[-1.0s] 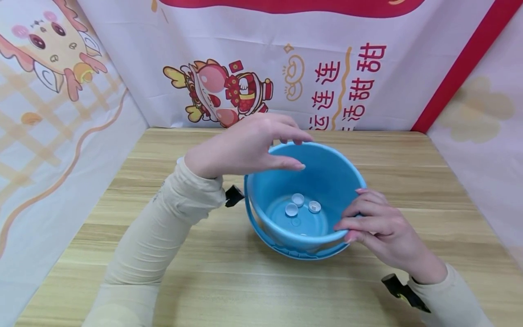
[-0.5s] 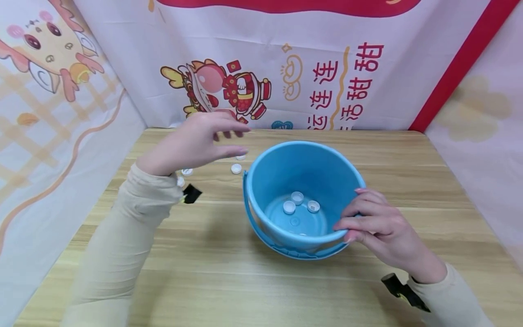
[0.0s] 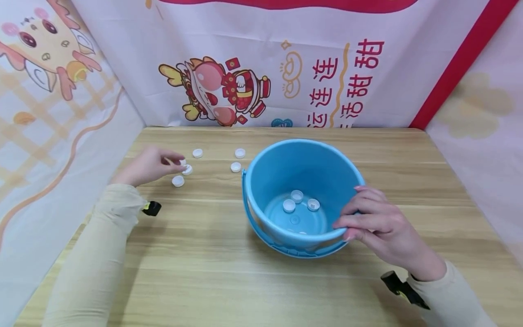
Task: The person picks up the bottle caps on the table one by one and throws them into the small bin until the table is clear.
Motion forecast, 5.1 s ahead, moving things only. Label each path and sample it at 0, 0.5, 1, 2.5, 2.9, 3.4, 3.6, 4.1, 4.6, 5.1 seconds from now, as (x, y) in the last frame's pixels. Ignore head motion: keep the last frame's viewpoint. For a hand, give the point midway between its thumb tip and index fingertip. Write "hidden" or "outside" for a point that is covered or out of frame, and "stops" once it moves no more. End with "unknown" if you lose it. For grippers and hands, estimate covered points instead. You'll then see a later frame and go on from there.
white bottle cap with blue top: (177, 181) (177, 180) (178, 181) (180, 181) (197, 161) (243, 155) (262, 149) (311, 136) (321, 146) (324, 147)
left hand: (183, 164) (179, 181) (180, 184) (181, 183) (198, 164) (244, 157) (262, 152) (313, 141) (323, 149) (328, 148)

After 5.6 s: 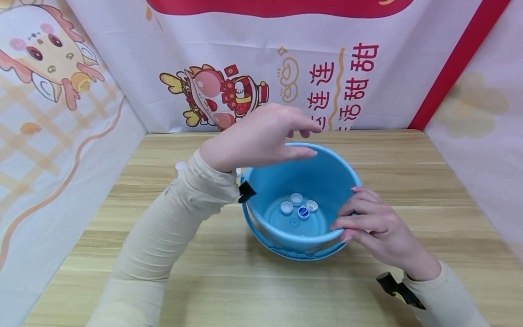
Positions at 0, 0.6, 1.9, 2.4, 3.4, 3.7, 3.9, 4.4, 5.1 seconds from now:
white bottle cap: (180, 166) hidden (181, 166) (177, 166) (193, 150) (209, 150) (219, 150) (257, 137) (317, 137)
left hand: (314, 146) (247, 137) (180, 167) (178, 167) (193, 152) (209, 152) (218, 152) (258, 142) (318, 143)

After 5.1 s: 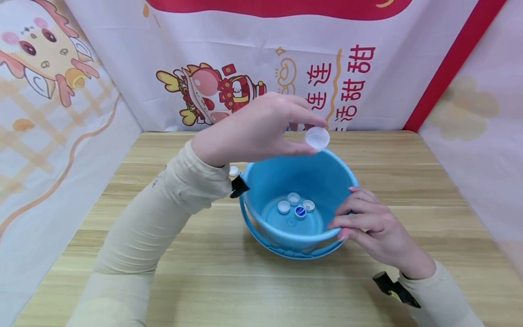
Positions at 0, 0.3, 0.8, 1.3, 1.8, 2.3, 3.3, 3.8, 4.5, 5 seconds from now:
white bottle cap: (317, 138) (320, 148) (322, 158) (328, 178) (303, 231) stops
left hand: (317, 143) (321, 151) (322, 161) (334, 161) (292, 142) (208, 148) (182, 174) stops

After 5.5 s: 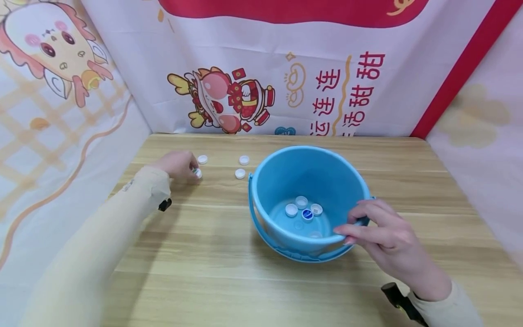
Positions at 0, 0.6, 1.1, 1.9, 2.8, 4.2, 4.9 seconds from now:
white bottle cap with green logo: (197, 173) (248, 142) (294, 166) (305, 192) (308, 229) stops
white bottle cap: (202, 159) (202, 159) (202, 159) (202, 159) (202, 159) (203, 159) (214, 143)
left hand: (195, 176) (245, 149) (290, 174) (302, 188) (250, 150) (202, 160) (215, 145)

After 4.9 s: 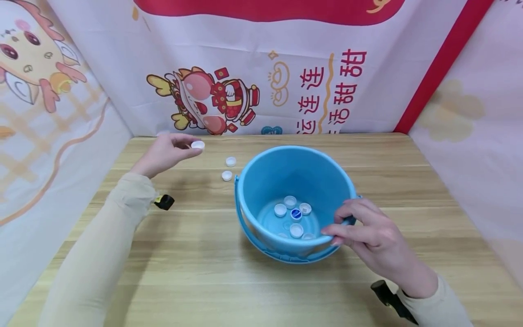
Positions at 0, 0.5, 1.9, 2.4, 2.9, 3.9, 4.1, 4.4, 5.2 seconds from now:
white bottle cap: (198, 145) (222, 140) (270, 152) (273, 207) (269, 219) stops
white bottle cap: (227, 175) (227, 175) (227, 175) (227, 175) (227, 175) (227, 175) (227, 175) (225, 175) (219, 149)
left hand: (199, 147) (224, 142) (268, 155) (270, 160) (253, 144) (227, 172) (228, 175) (226, 175) (220, 151)

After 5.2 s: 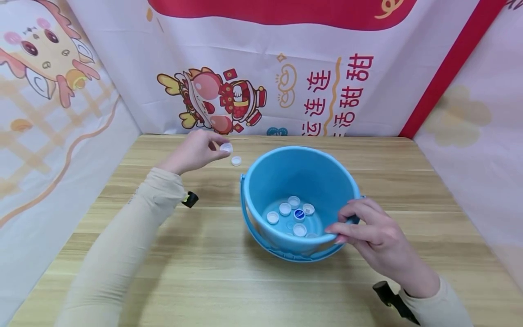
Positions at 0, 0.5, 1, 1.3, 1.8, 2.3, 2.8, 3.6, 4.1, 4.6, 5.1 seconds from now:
white bottle cap: (226, 148) (245, 126) (274, 134) (280, 138) (283, 147) (277, 206) hidden hidden hidden hidden hidden
white bottle cap: (236, 161) (236, 161) (236, 161) (236, 161) (236, 161) (236, 161) (236, 161) (237, 158) (232, 158) (247, 132) (297, 129)
left hand: (227, 149) (246, 128) (275, 136) (281, 140) (286, 149) (284, 153) (259, 141) (237, 159) (233, 159) (249, 133) (300, 132)

